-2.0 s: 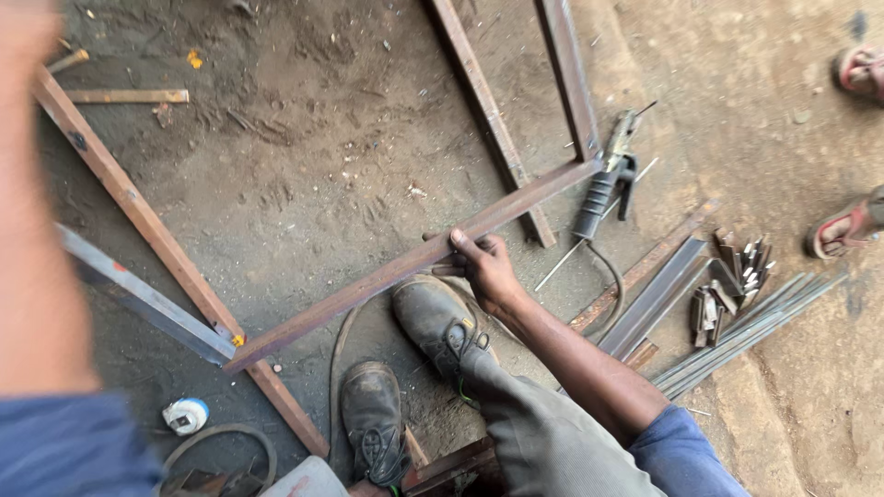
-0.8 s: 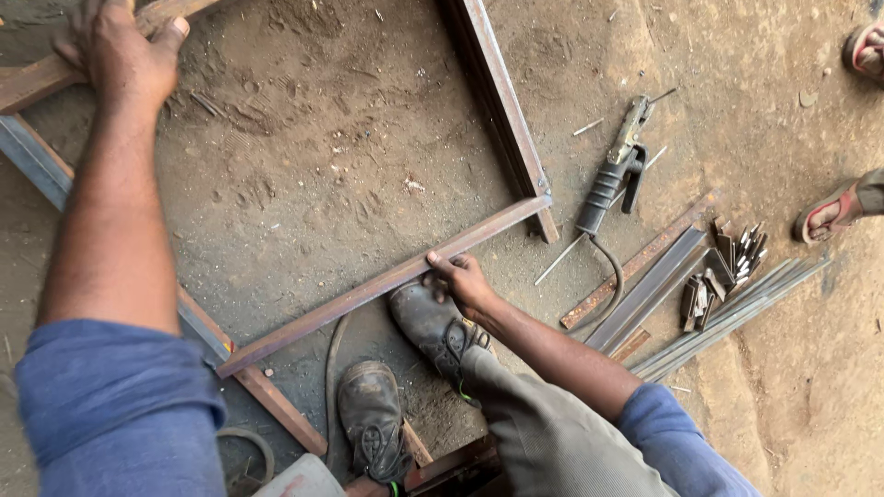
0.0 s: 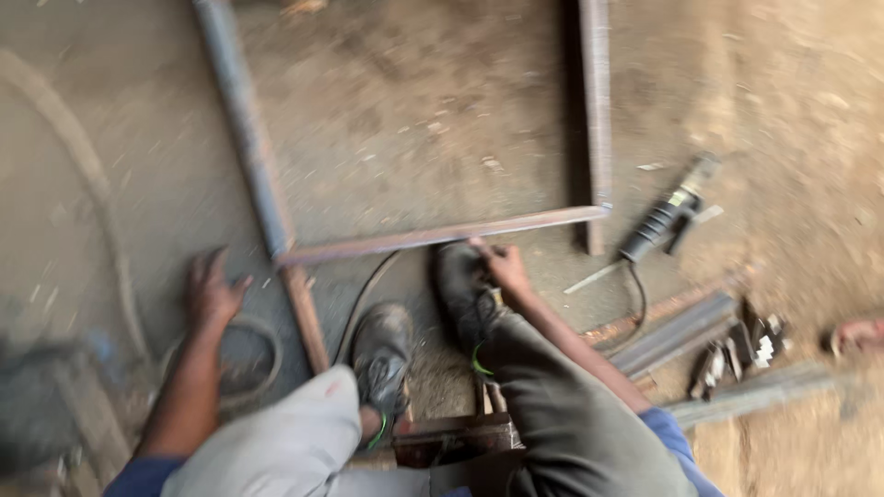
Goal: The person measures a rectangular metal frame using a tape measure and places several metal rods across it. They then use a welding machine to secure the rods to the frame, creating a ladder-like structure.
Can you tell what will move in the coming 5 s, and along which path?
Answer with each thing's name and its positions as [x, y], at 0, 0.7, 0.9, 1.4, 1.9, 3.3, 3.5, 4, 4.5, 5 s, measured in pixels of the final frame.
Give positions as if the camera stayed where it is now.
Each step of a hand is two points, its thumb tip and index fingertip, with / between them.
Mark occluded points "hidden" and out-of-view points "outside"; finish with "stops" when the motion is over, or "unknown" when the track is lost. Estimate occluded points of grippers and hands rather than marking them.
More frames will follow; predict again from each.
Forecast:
blue and white tape measure: [223, 302] [223, 302] [223, 302] [223, 302] hidden hidden [232, 270] [481, 212] [571, 195] [567, 221]
left hand: [250, 285]/[220, 248] [244, 246]/[213, 226] [233, 231]/[200, 199] [266, 107]/[230, 99] [267, 110]/[242, 104] [272, 272]/[234, 233] [256, 268]/[230, 246] [439, 189]/[441, 194] [517, 210]/[520, 179] [501, 190]/[486, 209]
right hand: [476, 240]/[479, 261] [547, 229]/[542, 251] [656, 222]/[660, 230] [613, 155]/[641, 126] [611, 133]/[627, 118] [592, 177]/[608, 139] [528, 201]/[537, 160] [452, 246]/[464, 189] [533, 230]/[550, 172] [531, 234]/[541, 217]

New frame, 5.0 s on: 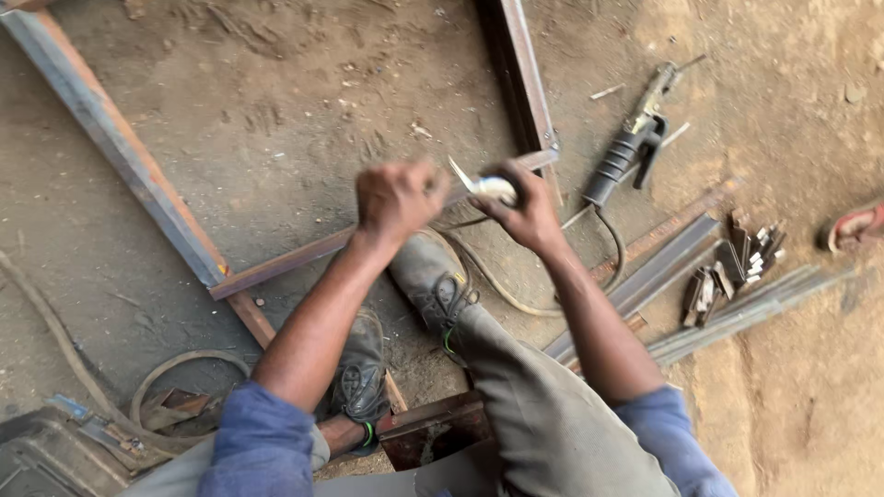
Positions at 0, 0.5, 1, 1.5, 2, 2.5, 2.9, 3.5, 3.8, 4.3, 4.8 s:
blue and white tape measure: [495, 191] [658, 201] [588, 179] [572, 167] [582, 166] [579, 161] [410, 173] [190, 233] [161, 316] [166, 352] [151, 311]
left hand: [435, 161]/[422, 184] [142, 53]/[155, 54] [220, 48]/[236, 42] [181, 59]/[185, 52] [181, 65]/[181, 56] [176, 68]/[187, 61] [317, 113]/[321, 124] [241, 212]/[225, 195] [202, 307]/[201, 300] [205, 344]/[194, 348] [185, 293]/[170, 300]
right hand: [475, 203]/[483, 183] [672, 210]/[665, 186] [595, 188]/[584, 172] [573, 183]/[565, 155] [577, 173]/[562, 161] [574, 169]/[561, 152] [407, 191]/[401, 135] [248, 151]/[260, 168] [353, 38]/[360, 59] [406, 35]/[405, 50] [453, 9]/[430, 21]

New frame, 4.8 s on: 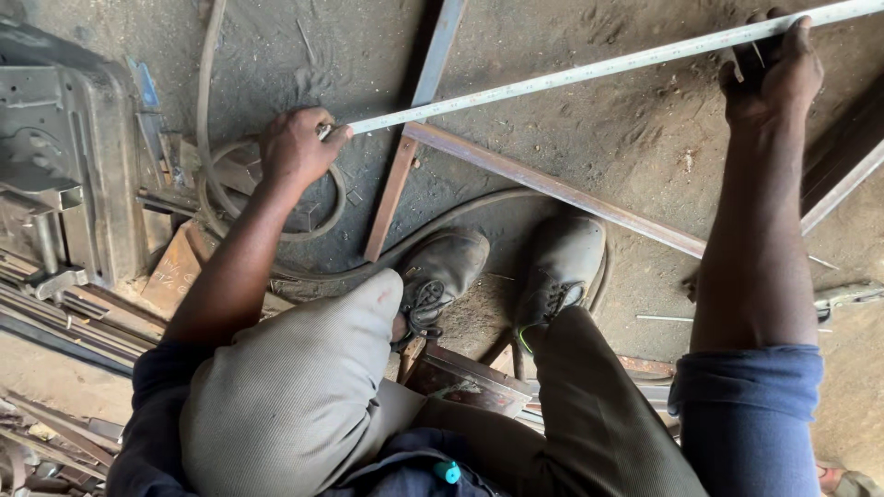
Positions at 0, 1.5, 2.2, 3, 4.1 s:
blue and white tape measure: [326, 133] [321, 151] [327, 124] outside [514, 63]
left hand: [349, 130]/[329, 127] [347, 140]/[325, 138] [369, 142]/[347, 131] outside [540, 89]/[520, 76]
right hand: [815, 21]/[776, 15] [686, 47]/[671, 46] [634, 260]/[626, 258] [510, 367]/[506, 364] [503, 369]/[509, 361]

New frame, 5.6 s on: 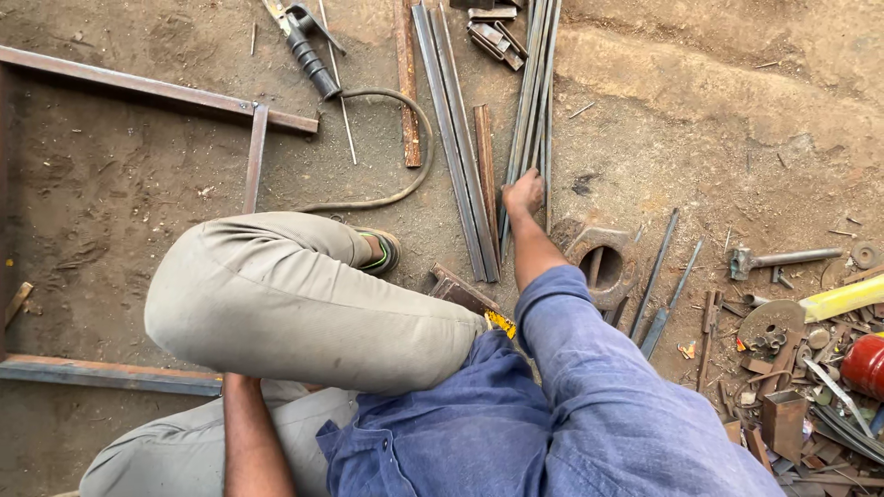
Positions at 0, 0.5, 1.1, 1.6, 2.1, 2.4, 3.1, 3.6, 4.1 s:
thin metal rod: hidden hidden hidden [537, 56] [347, 70] [108, 202] [23, 287] [46, 289] [50, 331]
thin metal rod: hidden hidden hidden [546, 59] [390, 63] [208, 166] [191, 254] [198, 256] [194, 218]
thin metal rod: hidden hidden hidden [549, 58] [394, 66] [216, 168] [194, 256] [203, 259] [201, 224]
thin metal rod: hidden hidden hidden [541, 66] [389, 75] [207, 178] [184, 269] [198, 274] [198, 260]
left hand: [236, 308]/[235, 302] [236, 307]/[234, 303] [239, 309]/[238, 306] [248, 302]/[248, 300] [294, 306]/[288, 303] [258, 270]/[232, 252] [192, 289]/[196, 301] [205, 284]/[209, 299] [183, 265]/[180, 276]
right hand: [507, 185]/[531, 175] [519, 178]/[534, 167] [519, 182]/[542, 168] [528, 158]/[542, 174] [485, 164]/[513, 175] [349, 152]/[376, 131] [199, 218]/[194, 193] [186, 219]/[165, 198] [193, 193]/[191, 184]

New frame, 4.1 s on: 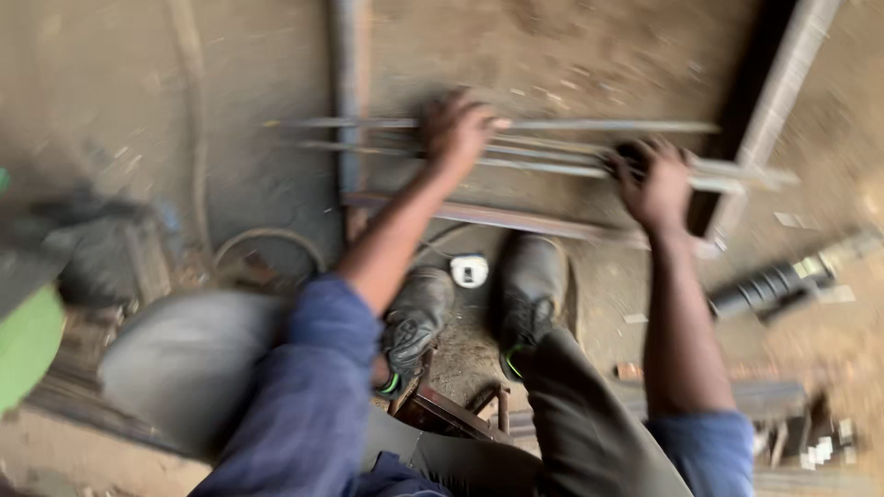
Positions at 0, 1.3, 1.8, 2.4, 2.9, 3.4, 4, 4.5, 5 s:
blue and white tape measure: [468, 271] [468, 271] [468, 271] [468, 271] [468, 271] [468, 271] [479, 298] [496, 296] hidden
thin metal rod: [497, 124] [502, 44] [563, 53] stops
thin metal rod: [573, 148] [541, 190] [577, 161] [556, 162] [518, 158] [504, 142] [506, 82] [472, 77] [472, 77]
thin metal rod: [566, 156] [535, 202] [553, 175] [544, 170] [545, 166] [537, 156] stops
thin metal rod: [525, 166] [505, 213] [508, 181] [503, 187] [517, 209] stops
left hand: [506, 125]/[487, 116] [539, 38]/[511, 35] [510, 177]/[493, 162] [507, 187]/[491, 167] [537, 166]/[510, 159] [518, 148]/[494, 140] [507, 96]/[494, 77] [306, 219]/[293, 182] [330, 334]/[333, 299]
right hand: [612, 157]/[621, 149] [591, 195]/[600, 190] [594, 191]/[597, 184] [586, 200]/[598, 176] [531, 253]/[545, 214] [530, 252]/[547, 212] [491, 311]/[471, 290] [498, 319]/[493, 271] [681, 338]/[680, 319]

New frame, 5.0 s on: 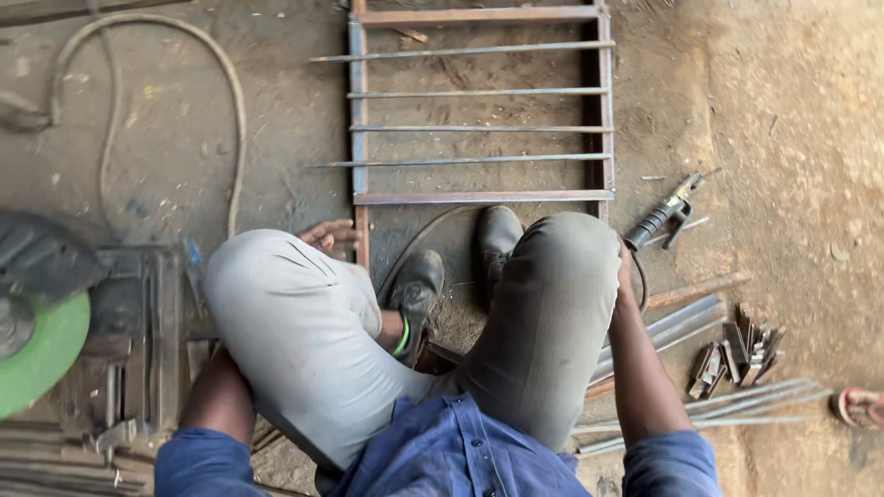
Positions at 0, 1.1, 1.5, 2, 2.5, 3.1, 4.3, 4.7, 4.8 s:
blue and white tape measure: hidden [522, 211] [504, 192] [548, 230] [571, 195] [523, 173] [659, 99] [722, 196] [660, 307]
thin metal rod: [463, 160] [463, 160] [463, 160] [428, 155] stops
left hand: [303, 257]/[303, 237] [451, 217]/[457, 186] [471, 159]/[474, 144] [439, 158]/[434, 155] [474, 141]/[462, 119] [515, 154]/[509, 167] [308, 69]/[285, 60] outside outside
right hand: [595, 238]/[590, 227] [511, 214]/[515, 197] [495, 197]/[501, 180] [545, 227]/[545, 220] [567, 187]/[572, 174] [520, 170]/[537, 126] [662, 102]/[654, 73] [707, 188]/[730, 135] [689, 296]/[704, 221]

